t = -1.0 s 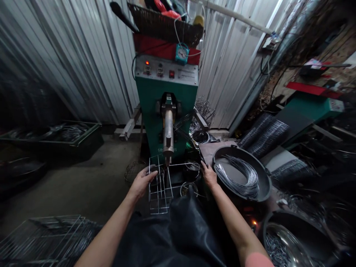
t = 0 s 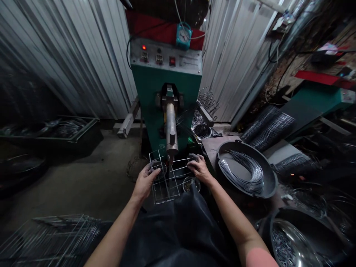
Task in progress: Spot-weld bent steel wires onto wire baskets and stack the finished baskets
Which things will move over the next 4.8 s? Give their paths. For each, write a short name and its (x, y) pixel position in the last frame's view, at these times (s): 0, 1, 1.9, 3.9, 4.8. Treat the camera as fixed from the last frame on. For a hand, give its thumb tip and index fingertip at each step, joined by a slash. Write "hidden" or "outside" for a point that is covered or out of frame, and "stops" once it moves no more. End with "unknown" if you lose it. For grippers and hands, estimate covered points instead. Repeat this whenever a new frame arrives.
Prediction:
wire basket with arched handle: (167, 177) (166, 173) (166, 175) (141, 262) (151, 208)
left hand: (161, 169)/(158, 162) (160, 166)/(157, 159) (161, 164)/(158, 158) (121, 242)/(129, 239) (156, 231)/(146, 218)
right hand: (189, 166)/(186, 166) (188, 161)/(186, 162) (188, 160)/(186, 161) outside (169, 222)/(165, 227)

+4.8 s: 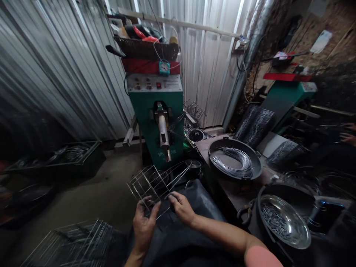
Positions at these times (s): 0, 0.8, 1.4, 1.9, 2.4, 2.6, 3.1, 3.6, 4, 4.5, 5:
wire basket with arched handle: (154, 189) (160, 185) (165, 176) (166, 173) (167, 174) (167, 176) (167, 175) (165, 171) stops
left hand: (159, 203)/(151, 198) (156, 183)/(152, 179) (159, 172)/(154, 167) (160, 168)/(156, 164) (161, 166)/(157, 163) (161, 166)/(157, 163) (161, 166)/(158, 164) (159, 165)/(155, 167) (158, 164)/(154, 166) (159, 161)/(155, 163) (159, 161)/(155, 164)
right hand: (168, 196)/(166, 203) (177, 168)/(177, 166) (176, 163)/(176, 163) (176, 159)/(176, 161) (177, 158)/(177, 159) (177, 159)/(177, 160) (179, 163)/(182, 163) (175, 161)/(178, 161) (174, 159)/(178, 161) stops

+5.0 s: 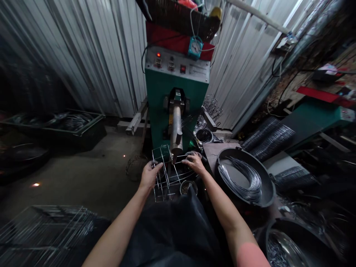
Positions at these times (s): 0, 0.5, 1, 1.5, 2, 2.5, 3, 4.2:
wire basket with arched handle: (168, 174) (166, 172) (144, 211) (158, 258) outside (164, 253) (165, 245) (171, 241)
left hand: (164, 163)/(158, 164) (160, 168)/(155, 169) (110, 200)/(113, 196) (134, 198)/(141, 175) (158, 181)/(159, 170) (161, 177)/(163, 172) (164, 171)/(169, 167) (164, 167)/(168, 166)
right hand: (181, 160)/(185, 162) (181, 168)/(184, 167) (207, 178)/(202, 174) (171, 190)/(172, 184) (192, 174)/(190, 177) (184, 173)/(182, 173) (184, 171)/(178, 164) (182, 166)/(179, 165)

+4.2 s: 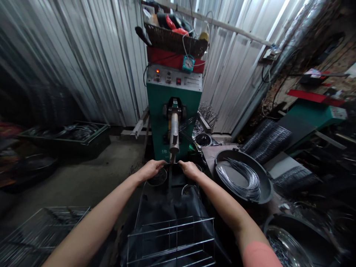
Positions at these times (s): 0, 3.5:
left hand: (163, 166)/(167, 166) (139, 255)/(144, 250)
right hand: (180, 166)/(178, 165) (201, 248)/(196, 244)

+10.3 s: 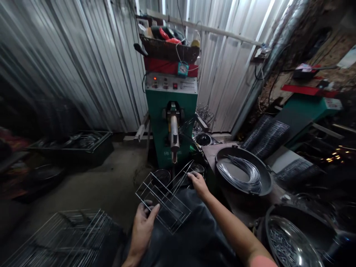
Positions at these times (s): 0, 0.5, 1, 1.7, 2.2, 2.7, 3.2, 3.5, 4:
wire basket with arched handle: (164, 200) (160, 194) (160, 192) (160, 188) (159, 186) (159, 187) (159, 186) (158, 185) (155, 181)
small bent steel wire piece: (189, 174) (182, 171) (178, 169) (177, 165) (176, 165) hidden hidden hidden hidden
left hand: (158, 204)/(152, 202) (155, 198)/(149, 197) (155, 193)/(150, 193) (156, 188)/(151, 190) (156, 185)/(150, 187) (154, 184)/(149, 187) (152, 183)/(147, 185) (152, 182)/(147, 184) (151, 178)/(144, 179)
right hand: (188, 173)/(188, 178) (180, 170)/(179, 175) (179, 168)/(178, 172) (178, 165)/(177, 168) (178, 164)/(177, 168) (179, 163)/(178, 161) stops

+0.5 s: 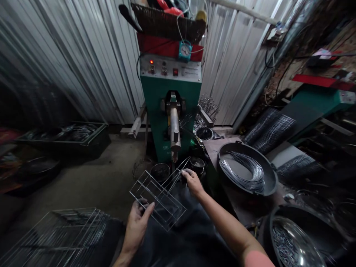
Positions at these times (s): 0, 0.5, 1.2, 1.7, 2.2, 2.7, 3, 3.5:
wire basket with arched handle: (159, 198) (160, 195) (160, 191) (159, 189) (158, 189) (158, 188) (157, 187) (154, 182)
small bent steel wire piece: (183, 172) (179, 169) (178, 165) (177, 164) hidden hidden hidden hidden
left hand: (154, 203)/(147, 200) (154, 198)/(148, 196) (155, 192)/(149, 193) (154, 189)/(148, 190) (153, 188)/(147, 189) (151, 187)/(145, 187) (150, 186)/(145, 186) (149, 180)/(142, 181)
right hand: (182, 171)/(181, 176) (180, 169)/(179, 173) (179, 165)/(178, 168) (179, 163)/(178, 167) (180, 162)/(179, 160) (180, 164)/(180, 162) (180, 163)/(180, 161) (179, 161)/(179, 160)

